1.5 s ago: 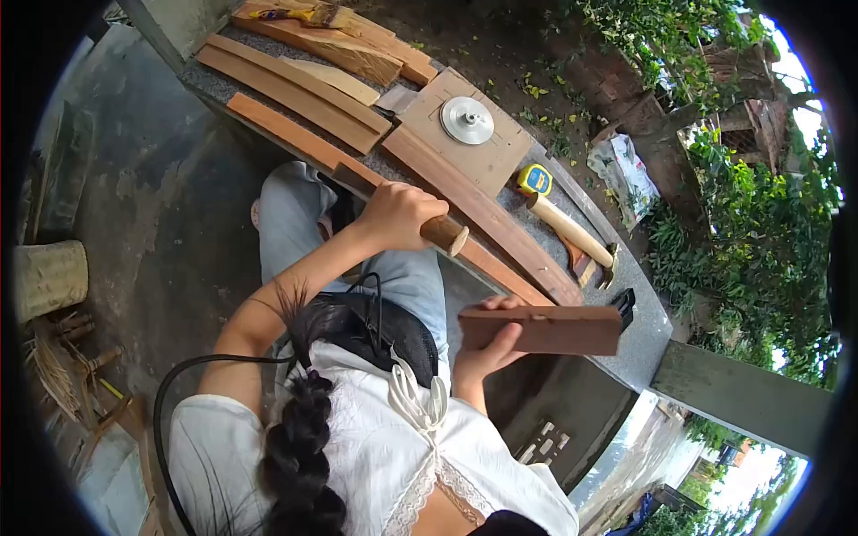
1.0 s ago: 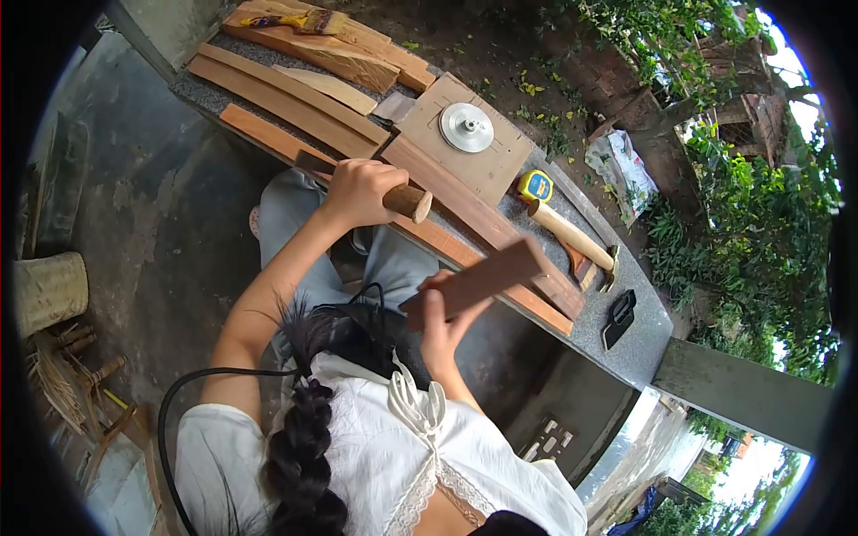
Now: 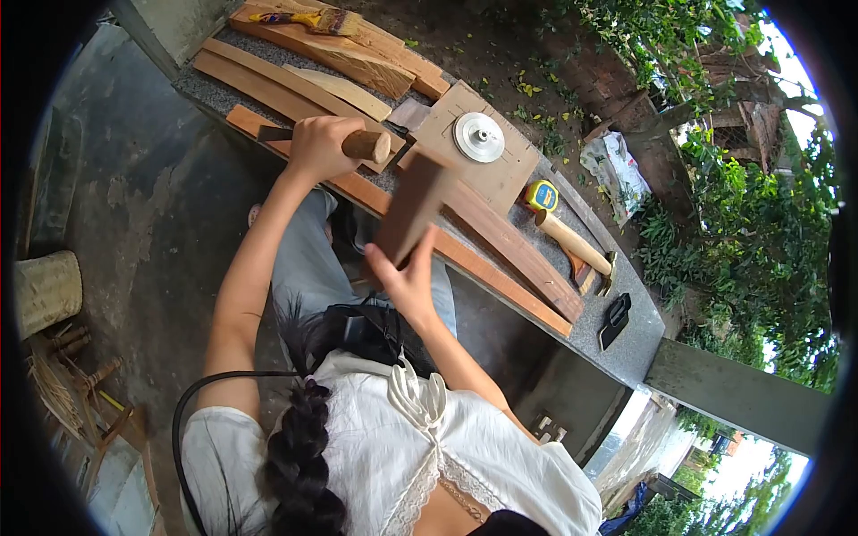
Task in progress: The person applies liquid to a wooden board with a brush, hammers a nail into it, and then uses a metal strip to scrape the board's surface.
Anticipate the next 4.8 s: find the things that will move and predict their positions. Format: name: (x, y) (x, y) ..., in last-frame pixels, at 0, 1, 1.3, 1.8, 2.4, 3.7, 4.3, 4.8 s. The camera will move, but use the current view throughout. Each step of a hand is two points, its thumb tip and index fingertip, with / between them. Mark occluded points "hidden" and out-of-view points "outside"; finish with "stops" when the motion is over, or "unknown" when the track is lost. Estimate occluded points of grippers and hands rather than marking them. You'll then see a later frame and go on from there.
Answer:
chisel with wooden handle: (324, 141) (378, 204) (479, 283) (467, 276) (385, 220) (476, 275) (432, 219) (374, 173)
dark brown wooden block: (409, 218) (494, 266) (534, 300) (548, 313) (543, 303) (584, 341) (488, 299) (425, 258)
left hand: (359, 143)/(355, 135) (404, 218)/(410, 204) (488, 309)/(499, 297) (484, 294)/(492, 286) (406, 228)/(436, 218) (488, 289)/(498, 284) (456, 232)/(457, 223) (413, 180)/(401, 179)
right hand: (370, 247)/(411, 219) (474, 285)/(493, 269) (519, 313)/(532, 302) (538, 319)/(548, 312) (530, 310)/(542, 301) (570, 338)/(586, 336) (461, 313)/(499, 297) (413, 290)/(447, 266)

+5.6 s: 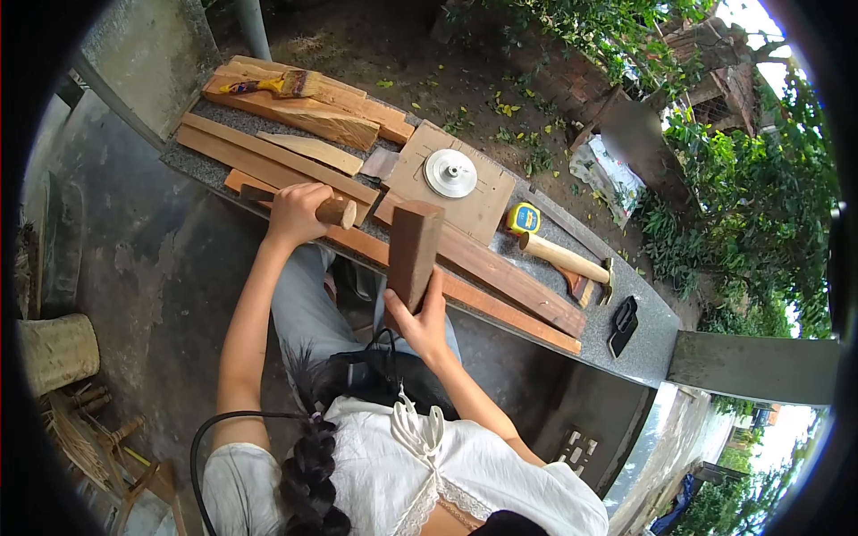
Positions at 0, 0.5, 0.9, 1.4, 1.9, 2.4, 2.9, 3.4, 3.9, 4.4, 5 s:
chisel with wooden handle: (298, 204) (312, 184) (402, 191) (400, 194) (416, 181) stops
dark brown wooden block: (413, 257) (473, 291) (492, 258) (499, 259) (504, 265) stops
paintbrush with orange handle: (570, 277) (570, 277) (570, 277) (570, 277) (570, 277) (572, 280) (557, 278) (602, 313) (532, 347) (499, 344) (500, 355)
left hand: (328, 208)/(326, 200) (347, 192)/(346, 178) (437, 234)/(440, 199) (429, 234)/(442, 198) (487, 263)/(498, 240) (530, 255)/(543, 236) (524, 253)/(532, 235) (506, 223)/(508, 214) (421, 286)/(424, 256) (435, 294)/(436, 269) (437, 294)/(438, 269)
right hand: (387, 292)/(417, 262) (460, 316)/(479, 294) (496, 290)/(514, 263) (512, 279)/(530, 257) (564, 281)/(568, 270) (562, 279)/(570, 271) (557, 281)/(564, 267) (601, 308)/(608, 312) (529, 355)/(529, 353) (489, 361)/(493, 357) (488, 362)/(490, 362)

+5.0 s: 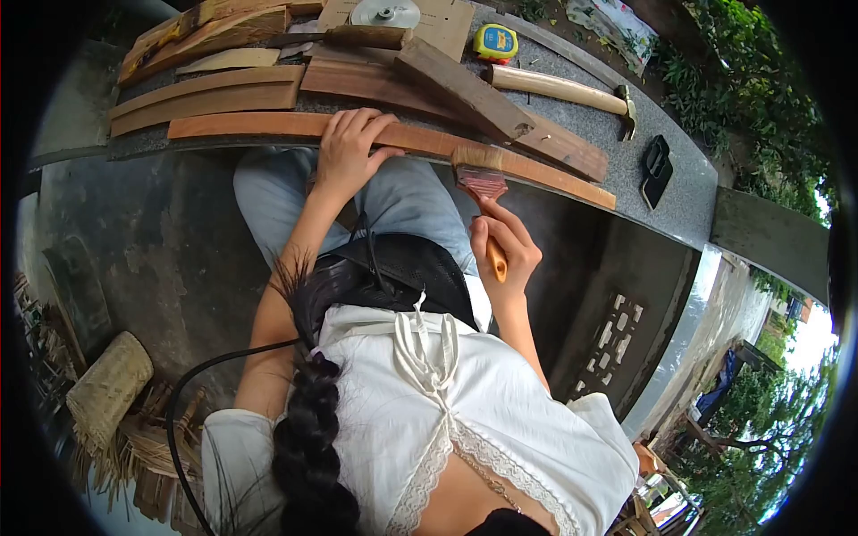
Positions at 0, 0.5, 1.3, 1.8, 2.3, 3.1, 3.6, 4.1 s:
paintbrush with orange handle: (487, 208) (521, 208) (612, 219) (612, 214) (611, 213) (619, 211) (595, 203) (579, 199)
right hand: (477, 220)/(479, 220) (509, 221)/(507, 220) (606, 221)/(599, 220) (606, 214)/(597, 218) (617, 210)/(603, 213) (614, 207)/(603, 209) (583, 203)/(576, 208) (567, 199)/(561, 204)

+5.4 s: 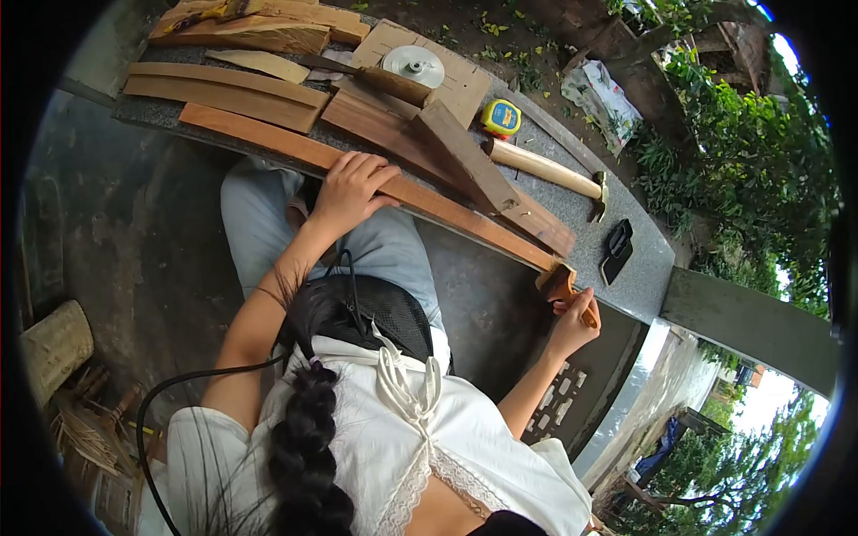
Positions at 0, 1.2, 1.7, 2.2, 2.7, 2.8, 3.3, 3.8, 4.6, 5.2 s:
paintbrush with orange handle: (568, 295) (506, 268) (511, 270) (511, 265) (496, 266) (516, 268) (524, 261) (534, 264) (548, 276) (530, 280)
right hand: (586, 286)/(567, 292) (531, 266)/(513, 277) (536, 265)/(517, 278) (540, 261)/(520, 271) (523, 257)/(509, 271) (542, 262)/(523, 273) (546, 249)/(528, 257) (554, 251)/(537, 257) (559, 262)/(551, 268) (548, 271)/(540, 280)

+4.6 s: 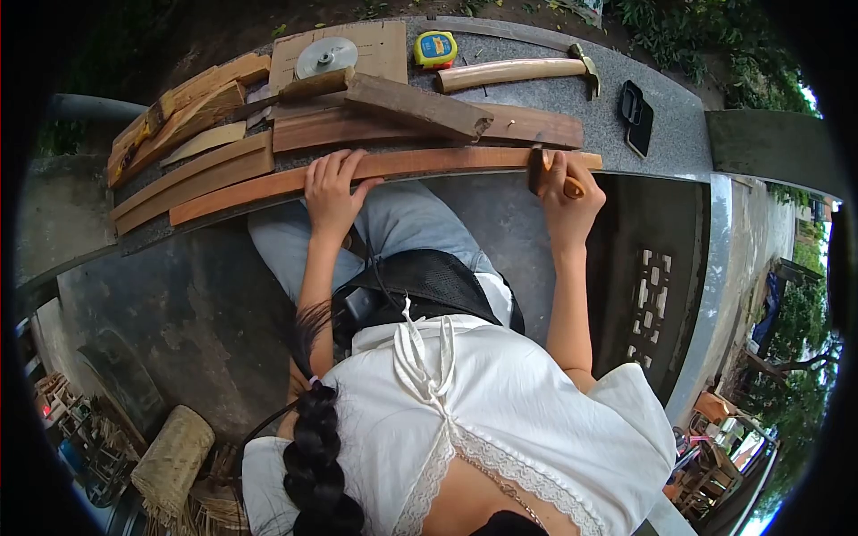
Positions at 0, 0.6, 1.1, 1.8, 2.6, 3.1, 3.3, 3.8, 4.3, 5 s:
dark brown wooden block: (418, 106) (418, 106) (418, 106) (418, 106) (418, 106) (403, 100) (409, 97) (375, 40) (380, 53) (380, 53)
paintbrush with orange handle: (556, 177) (541, 188) (588, 185) (582, 172) (403, 191) (246, 204) (229, 203) (195, 220) (239, 202) (184, 220)
left hand: (379, 180)/(363, 153) (377, 179)/(361, 153) (378, 179)/(361, 153) (378, 179)/(362, 153) (397, 204)/(391, 152) (257, 191)/(260, 183) (241, 195)/(243, 186) (210, 204)/(211, 199) (248, 194)/(249, 189) (195, 209)/(196, 204)
right hand: (559, 157)/(555, 167) (553, 171)/(552, 185) (598, 169)/(588, 177) (578, 154)/(577, 164) (388, 182)/(395, 184) (409, 129)/(424, 84) (417, 119)/(430, 77) (370, 56)/(394, 32) (389, 133)/(386, 120) (383, 171)/(385, 153)

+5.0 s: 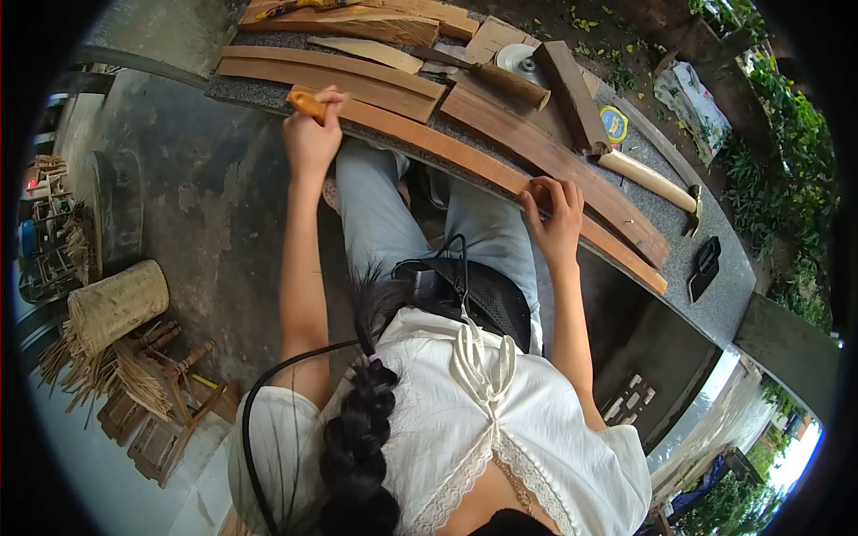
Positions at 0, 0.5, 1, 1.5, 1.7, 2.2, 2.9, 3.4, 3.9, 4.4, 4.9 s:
paintbrush with orange handle: (316, 105) (418, 145) (378, 122) (317, 100) (458, 140) (431, 130) (470, 140) (343, 118) (456, 145) (471, 157) (368, 112)
left hand: (335, 103)/(338, 100) (432, 144)/(435, 141) (391, 123)/(399, 122) (341, 105)/(345, 101) (462, 150)/(468, 147) (439, 129)/(446, 126) (476, 149)/(482, 147) (363, 118)/(368, 115) (465, 148)/(469, 145) (460, 153)/(468, 144) (365, 110)/(369, 102)

